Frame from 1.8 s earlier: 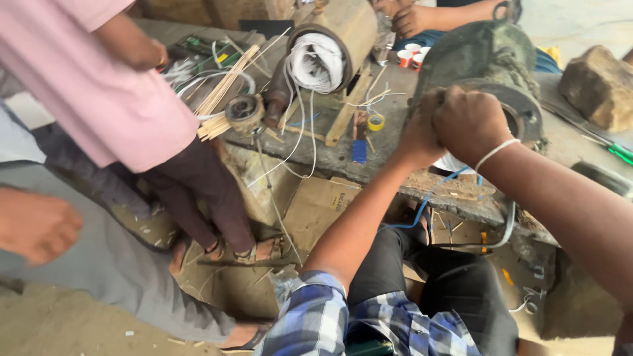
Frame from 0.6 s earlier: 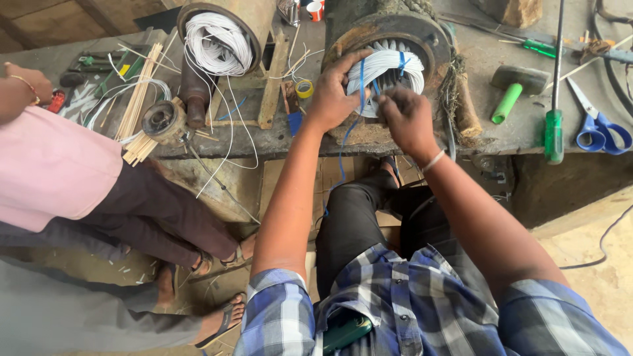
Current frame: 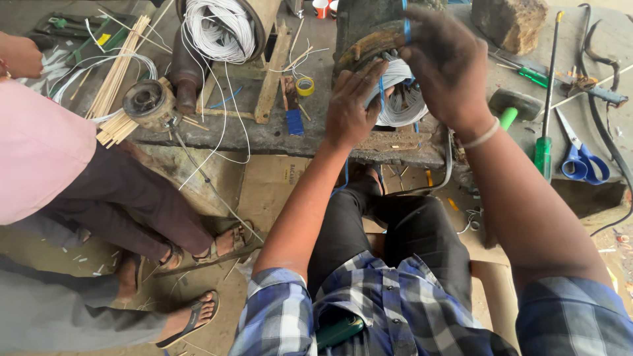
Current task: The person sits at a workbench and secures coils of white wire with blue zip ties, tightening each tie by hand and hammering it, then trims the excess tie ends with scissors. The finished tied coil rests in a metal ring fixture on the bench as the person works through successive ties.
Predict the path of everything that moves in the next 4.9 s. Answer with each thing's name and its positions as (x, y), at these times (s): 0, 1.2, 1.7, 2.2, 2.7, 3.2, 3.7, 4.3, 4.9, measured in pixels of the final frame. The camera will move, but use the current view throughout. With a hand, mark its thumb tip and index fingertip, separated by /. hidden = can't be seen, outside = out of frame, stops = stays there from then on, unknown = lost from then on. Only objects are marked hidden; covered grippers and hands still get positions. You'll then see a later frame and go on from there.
blue plastic tie strip: (394, 69) (403, 64) (404, 66) (388, 81) (388, 80) (390, 79) (389, 76) (392, 96) (388, 111)
left hand: (388, 91)/(384, 58) (387, 88)/(378, 60) (388, 89)/(375, 61) (385, 96)/(372, 62) (385, 87)/(376, 56) (380, 93)/(379, 60) (383, 89)/(380, 62) (376, 108)/(387, 91) (366, 111)/(383, 106)
right hand: (400, 50)/(413, 13) (398, 41)/(393, 30) (407, 38)/(397, 41) (403, 56)/(401, 54) (396, 48)/(393, 42) (403, 59)/(404, 49) (398, 80)/(398, 81) (407, 128)/(404, 128) (397, 135)/(395, 134)

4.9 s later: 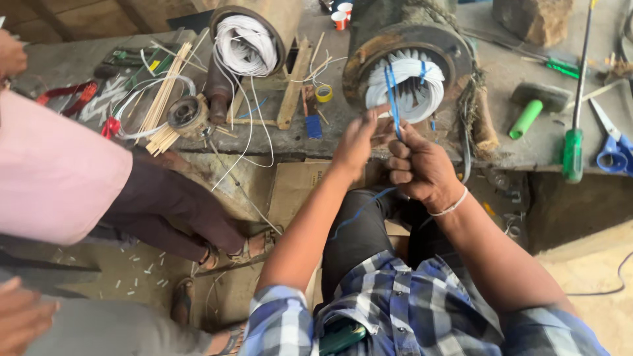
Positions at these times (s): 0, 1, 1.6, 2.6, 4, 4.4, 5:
blue plastic tie strip: (394, 107) (397, 109) (384, 134) (407, 130) (403, 134) (404, 137) (395, 136)
mallet with green handle: (534, 107) (534, 107) (534, 107) (420, 32) hidden (390, 45) (433, 107)
left hand: (372, 108)/(390, 103) (389, 98)/(396, 92) (373, 108)/(384, 106) (389, 102)/(400, 100) (388, 107)/(393, 107) (386, 109)/(392, 111) (384, 112)/(393, 114)
right hand: (404, 130)/(401, 129) (410, 138)/(410, 149) (580, 109)/(589, 103) (495, 11)/(508, 17) unknown

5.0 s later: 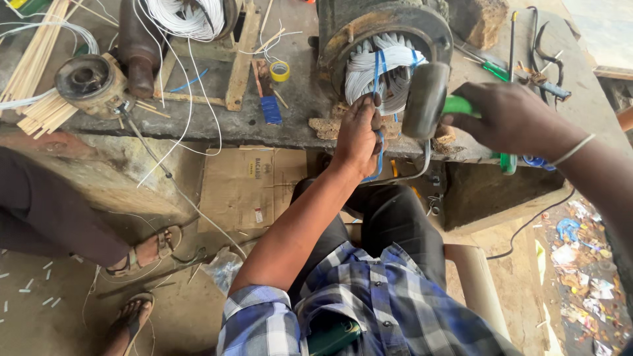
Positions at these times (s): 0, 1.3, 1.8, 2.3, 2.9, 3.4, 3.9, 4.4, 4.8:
blue plastic tie strip: (380, 129) (375, 133) (379, 134) (383, 138) (384, 135) (382, 135) (383, 138) (379, 142) (376, 146)
mallet with green handle: (445, 103) (448, 163) (407, 99) (412, 25) (283, 28) (318, 9) (404, 15) (492, 20) (599, 116)
right hand: (449, 120)/(463, 105) (409, 137)/(412, 112) (401, 109)/(403, 96) (444, 25)/(472, 19) (315, 52)/(319, 12) (358, 26)/(378, 16) (439, 11)/(453, 13) (469, 24)/(478, 26) (481, 93)/(477, 92)

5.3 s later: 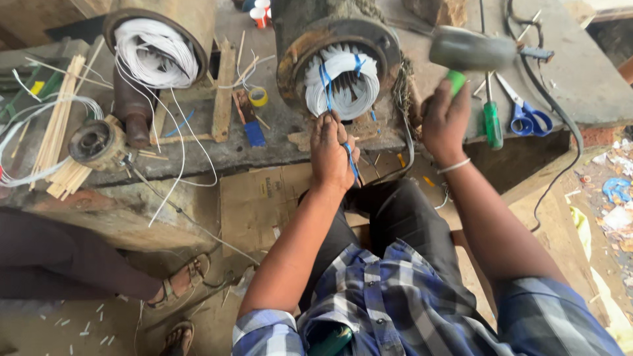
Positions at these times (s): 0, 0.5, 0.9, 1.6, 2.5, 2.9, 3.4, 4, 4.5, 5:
blue plastic tie strip: (346, 147) (344, 152) (354, 143) (337, 92) (332, 96) (332, 71) (335, 163) (332, 85) (335, 168) (327, 87)
mallet with green handle: (463, 65) (470, 67) (459, 72) (468, 78) stops
left hand: (331, 114)/(340, 115) (329, 119)/(335, 121) (336, 114)/(340, 113) (341, 112)/(345, 110) (332, 112)/(335, 110) (329, 102)/(340, 80) (325, 93)/(320, 85) (328, 87)/(324, 85) (332, 92)/(333, 81) (318, 108)/(314, 101)
right hand: (449, 79)/(443, 88) (457, 71)/(467, 74) (457, 54)/(464, 66) (341, 73)/(345, 79) (338, 91)/(337, 86) (339, 87)/(338, 84) (339, 92)/(339, 90) (335, 93)/(336, 89) stops

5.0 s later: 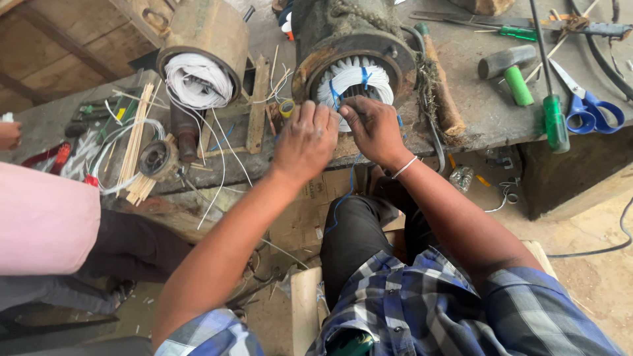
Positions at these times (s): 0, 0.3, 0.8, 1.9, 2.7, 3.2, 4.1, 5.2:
blue plastic tie strip: (336, 104) (339, 111) (339, 115) (331, 93) (340, 96) (345, 140) (323, 112) (309, 188)
blue-handled scissors: (585, 101) (585, 101) (585, 101) (585, 101) (585, 101) (585, 101) (585, 101) (563, 116)
left hand: (328, 125)/(325, 119) (337, 134)/(343, 124) (335, 129)/(330, 110) (319, 83)/(329, 91) (343, 99)/(339, 91) (352, 121)/(343, 124) (323, 98)/(316, 81) (326, 96)/(324, 91)
right hand: (342, 110)/(345, 105) (344, 113)/(343, 107) (345, 112)/(344, 105) (352, 122)/(348, 106) (347, 100)/(350, 99) (325, 71)/(344, 58) (310, 172)/(317, 160) (534, 126)/(526, 116)

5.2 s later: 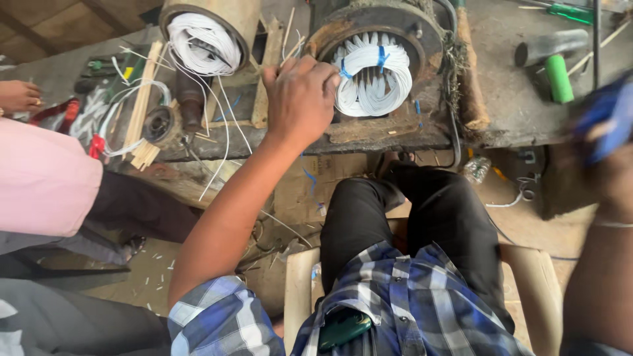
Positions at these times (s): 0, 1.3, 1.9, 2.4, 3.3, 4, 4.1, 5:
blue plastic tie strip: (309, 176) (315, 151) (341, 195) (381, 196) (383, 213) (396, 186) (391, 187) (358, 174)
blue-handled scissors: (603, 124) (347, 110) (518, 109) (514, 83) stops
left hand: (336, 78)/(334, 72) (329, 73)/(327, 75) (343, 188)/(346, 187) (373, 192)/(375, 188) (428, 82)/(392, 83) (409, 115)/(387, 98) (374, 110)/(336, 100) (322, 118)/(310, 98)
right hand: (567, 134)/(559, 119) (362, 137)/(346, 132) (515, 134)/(538, 125) (376, 228)/(368, 188) (407, 212)/(408, 209) (420, 193)/(420, 191) (418, 195)/(416, 193) (380, 95)/(383, 93)

